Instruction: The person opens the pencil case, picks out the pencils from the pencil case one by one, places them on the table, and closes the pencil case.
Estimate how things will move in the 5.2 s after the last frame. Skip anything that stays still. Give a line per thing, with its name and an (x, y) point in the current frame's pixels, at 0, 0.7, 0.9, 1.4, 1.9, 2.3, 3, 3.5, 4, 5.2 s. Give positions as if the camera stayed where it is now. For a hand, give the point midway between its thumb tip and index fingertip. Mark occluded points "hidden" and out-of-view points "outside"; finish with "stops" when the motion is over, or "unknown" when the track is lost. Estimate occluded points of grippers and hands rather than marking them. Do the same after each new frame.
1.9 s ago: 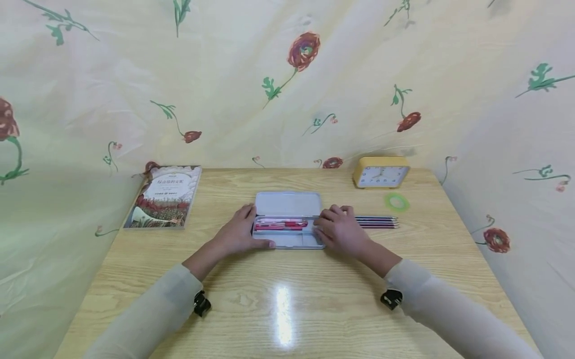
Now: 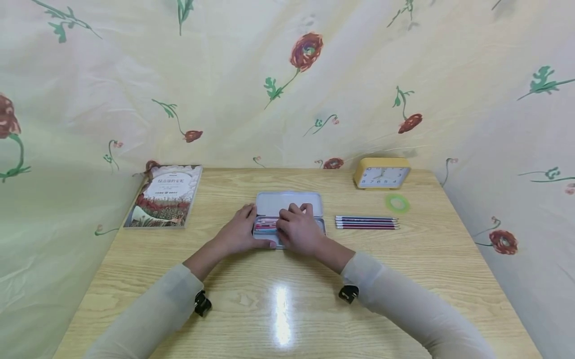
light blue pencil: (284, 229) (309, 226) (325, 226) (362, 228) (366, 232) stops
right hand: (288, 231) (318, 226) (333, 224) (364, 229) (369, 232) (370, 232) (341, 227) (317, 235) (313, 236) (283, 232)

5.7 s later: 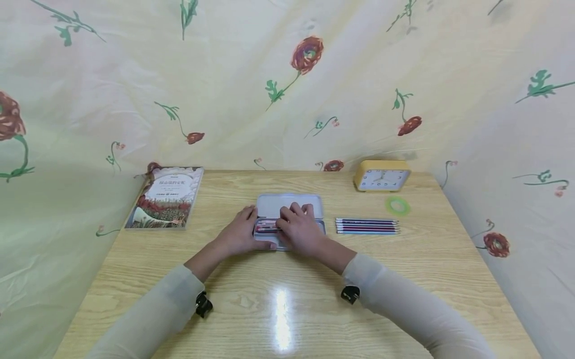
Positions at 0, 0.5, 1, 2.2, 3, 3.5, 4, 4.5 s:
dark green pencil: (285, 231) (297, 225) (321, 224) (367, 235) stops
right hand: (287, 230) (301, 226) (328, 226) (369, 237) (368, 236) (352, 226) (317, 194) (315, 199)

